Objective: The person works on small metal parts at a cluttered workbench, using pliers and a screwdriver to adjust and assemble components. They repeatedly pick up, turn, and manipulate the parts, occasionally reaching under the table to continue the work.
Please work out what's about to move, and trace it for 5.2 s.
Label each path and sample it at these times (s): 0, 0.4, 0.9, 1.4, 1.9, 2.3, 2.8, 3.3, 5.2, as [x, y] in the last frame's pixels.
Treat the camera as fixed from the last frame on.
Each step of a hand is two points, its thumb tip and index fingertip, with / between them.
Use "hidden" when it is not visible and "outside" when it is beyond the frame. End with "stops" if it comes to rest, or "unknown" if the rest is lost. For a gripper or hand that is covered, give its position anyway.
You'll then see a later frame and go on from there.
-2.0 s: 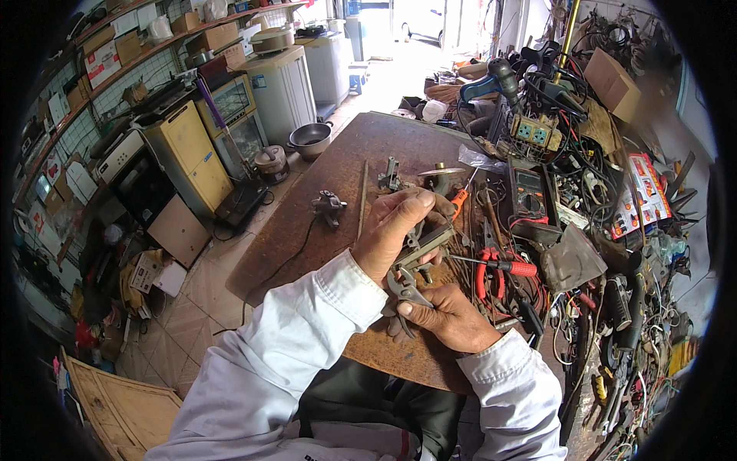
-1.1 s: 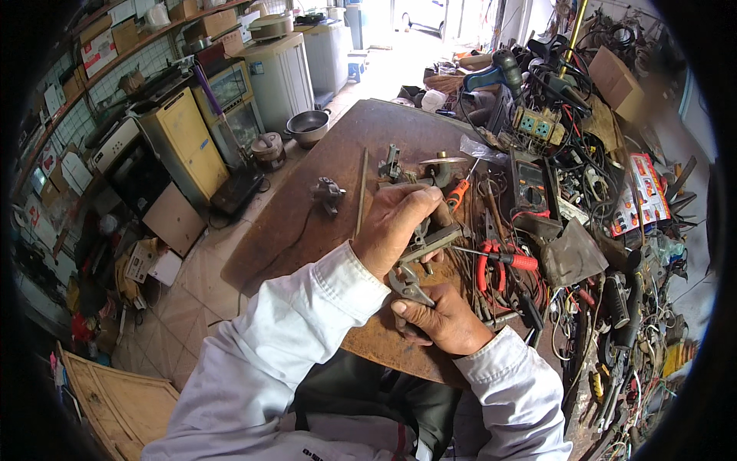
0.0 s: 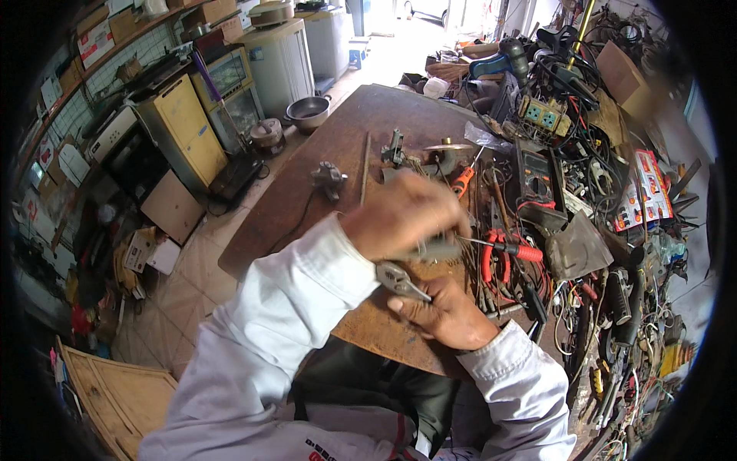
grey metal valve assembly: [431, 245] [430, 213] [432, 232] [431, 238] [432, 241] [433, 243] [435, 251] [433, 255] [421, 215]
steel slip-joint pliers: [404, 286] [426, 281] [417, 292] [416, 288] [415, 289] [415, 289] [415, 294] [413, 296] [432, 280]
left hand: [462, 225]/[456, 231] [437, 173]/[453, 178] [450, 190]/[467, 213] [456, 195]/[463, 227] [459, 199]/[463, 232] [461, 203]/[462, 235] [465, 215]/[463, 243] [463, 221]/[460, 246] [406, 154]/[437, 198]
right hand: [390, 305]/[397, 317] [414, 298]/[408, 320] [407, 306]/[390, 324] [406, 302]/[396, 327] [406, 303]/[389, 322] [406, 304]/[389, 323] [405, 306]/[385, 319] [396, 311]/[393, 331] [417, 295]/[410, 322]

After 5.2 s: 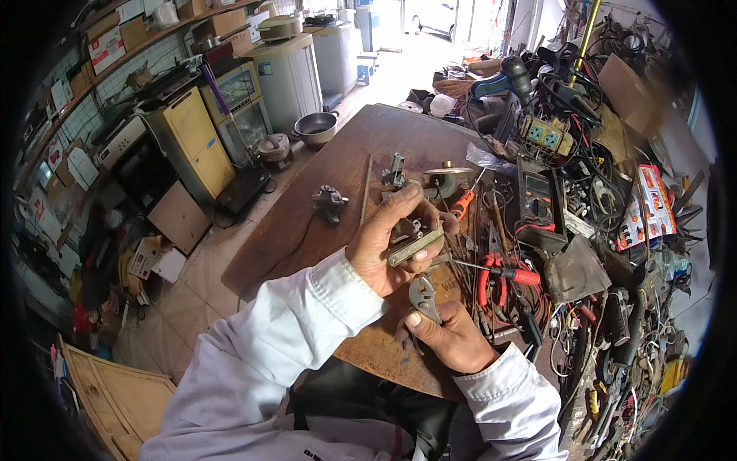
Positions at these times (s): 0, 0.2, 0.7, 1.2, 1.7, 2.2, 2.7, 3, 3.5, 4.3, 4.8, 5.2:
grey metal valve assembly: [413, 241] [419, 233] [417, 223] [416, 224] [416, 224] [419, 225] [422, 229] [424, 231] [427, 239] [409, 212] [404, 188] [412, 196]
steel slip-joint pliers: [425, 302] [427, 292] [454, 273] [449, 276] [448, 277] [446, 280] [447, 286] [444, 287] [467, 276] [464, 263] [498, 248] [498, 248]
left hand: [400, 181]/[429, 225] [414, 192]/[440, 214] [447, 220]/[440, 221] [443, 221]/[436, 217] [444, 223]/[436, 221] [449, 227]/[433, 220] [448, 232]/[430, 230] [452, 234]/[434, 229] [463, 235]/[446, 246] [403, 173]/[414, 199] [397, 176]/[410, 171] [412, 191]/[423, 185]
right hand: [408, 317]/[403, 342] [413, 304]/[422, 317] [475, 279]/[478, 257] [471, 281]/[474, 260] [472, 280]/[476, 258] [469, 284]/[471, 261] [465, 288]/[469, 281] [461, 293]/[467, 285] [473, 290]/[486, 280] [465, 276]/[490, 269] [398, 322]/[419, 293] [414, 313]/[419, 287]

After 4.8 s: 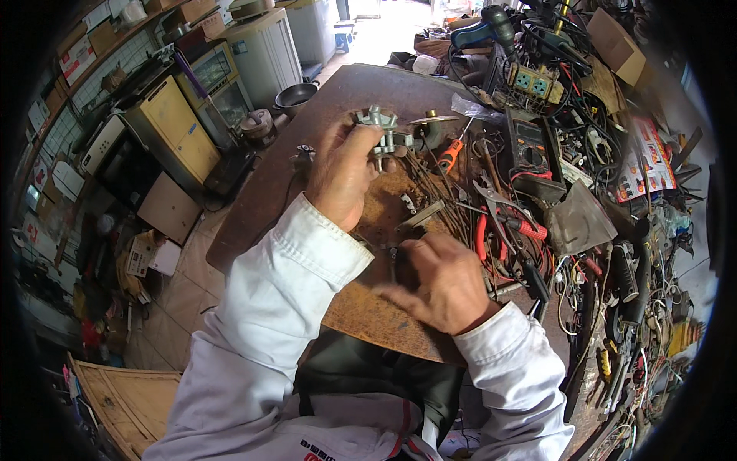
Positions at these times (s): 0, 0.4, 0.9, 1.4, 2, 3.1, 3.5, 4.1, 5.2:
grey metal valve assembly: [383, 137] [394, 146] [422, 192] [423, 178] [426, 174] [423, 175] [420, 176] [417, 173] [391, 164]
small metal valve with tube stem: [393, 256] [400, 253] [447, 209] [456, 201] [453, 204] [448, 209] [446, 211] [442, 213] [426, 228]
left hand: [374, 124]/[388, 119] [393, 140]/[405, 133] [417, 165]/[428, 168] [402, 159]/[428, 155] [403, 168]/[430, 150] [400, 172]/[425, 153] [399, 171]/[423, 154] [400, 169]/[422, 154] [369, 124]/[408, 151]
right hand: [391, 284]/[412, 251] [408, 273]/[411, 245] [443, 228]/[445, 217] [457, 215]/[458, 201] [452, 219]/[460, 200] [440, 226]/[453, 202] [441, 228]/[453, 203] [435, 233]/[451, 203] [428, 248]/[443, 207]

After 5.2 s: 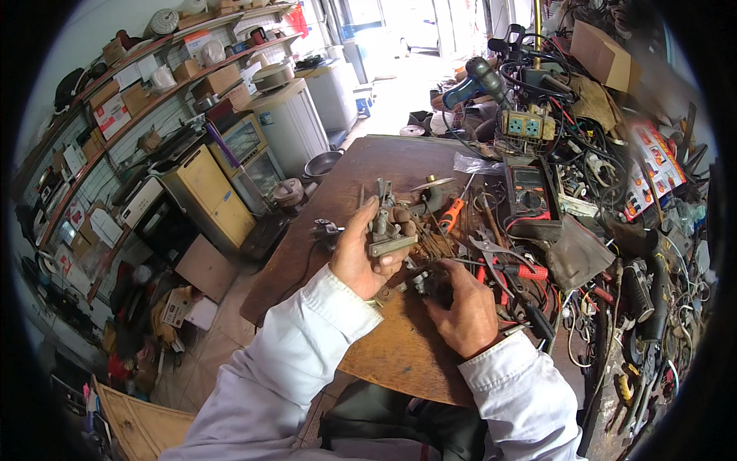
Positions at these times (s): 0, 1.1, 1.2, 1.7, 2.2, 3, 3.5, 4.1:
grey metal valve assembly: [388, 230] [373, 230] [367, 227] [370, 229] [379, 228] [383, 232] [381, 241] [368, 259]
orange-handled screwdriver: [453, 213] [453, 213] [453, 213] [453, 213] [450, 210] [526, 242] [531, 278] [554, 302]
left hand: [367, 199]/[401, 218] [352, 193]/[368, 213] [353, 194]/[362, 209] [363, 201]/[368, 205] [374, 201]/[375, 210] [373, 206]/[384, 211] [381, 215]/[383, 224] [369, 241]/[371, 223]
right hand: [432, 300]/[443, 263] [444, 286]/[454, 275] [456, 275]/[467, 267] [579, 222]/[580, 215] [460, 214]/[463, 209] [525, 257]/[536, 251] [531, 315]/[531, 296] [689, 239]/[694, 217]

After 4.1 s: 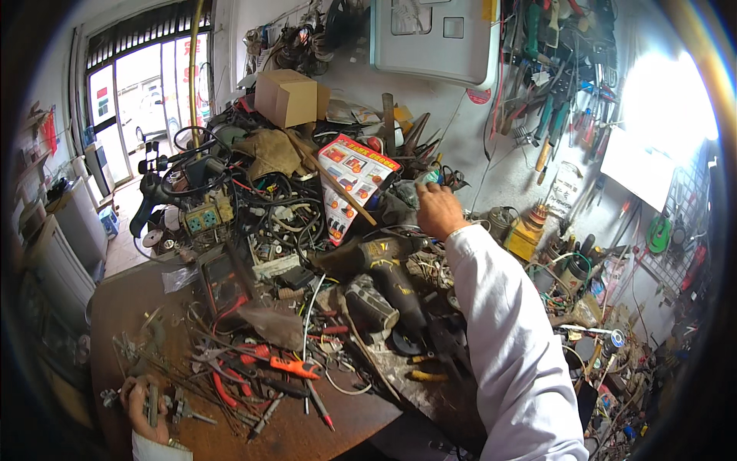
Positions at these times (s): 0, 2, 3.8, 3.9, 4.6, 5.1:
grey metal valve assembly: [152, 405] [137, 404] outside outside outside outside
left hand: [142, 391]/[134, 375] [108, 385]/[131, 408] outside outside outside outside
right hand: [422, 210]/[420, 188] [252, 173]/[252, 131] outside outside outside outside

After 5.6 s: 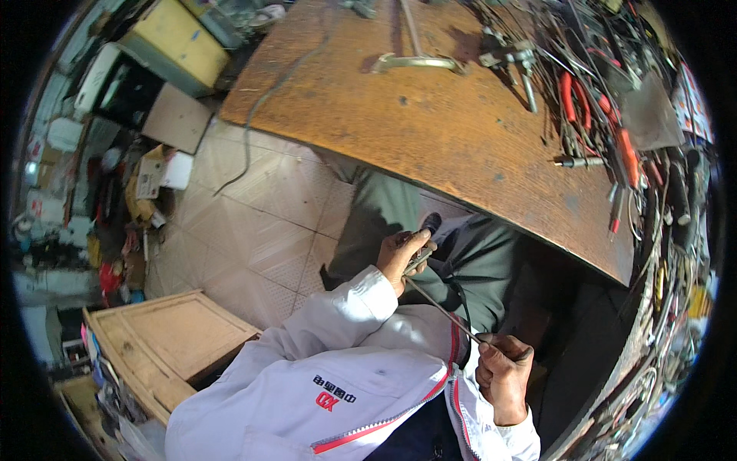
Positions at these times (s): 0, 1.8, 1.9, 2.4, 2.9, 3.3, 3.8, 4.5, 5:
grey metal valve assembly: [418, 255] [413, 270] [413, 270] [414, 270] [416, 272] [434, 278] [433, 295] [425, 293] [426, 291]
long dark-handled screwdriver: [474, 339] [472, 343] [471, 343] [470, 348] [463, 345] [471, 342] [472, 344] [469, 349] [462, 354]
left hand: [424, 234]/[427, 245] [408, 233]/[405, 260] [408, 233]/[405, 260] [408, 233]/[407, 257] [412, 238]/[412, 263] [431, 244]/[433, 266] [428, 267]/[433, 266] stops
right hand: [484, 344]/[479, 344] [475, 347]/[471, 342] [475, 346]/[471, 343] [471, 354]/[467, 350] [465, 350]/[462, 345] [474, 350]/[471, 351] [472, 351]/[473, 349] [469, 355]/[469, 354] [460, 361]/[463, 355]

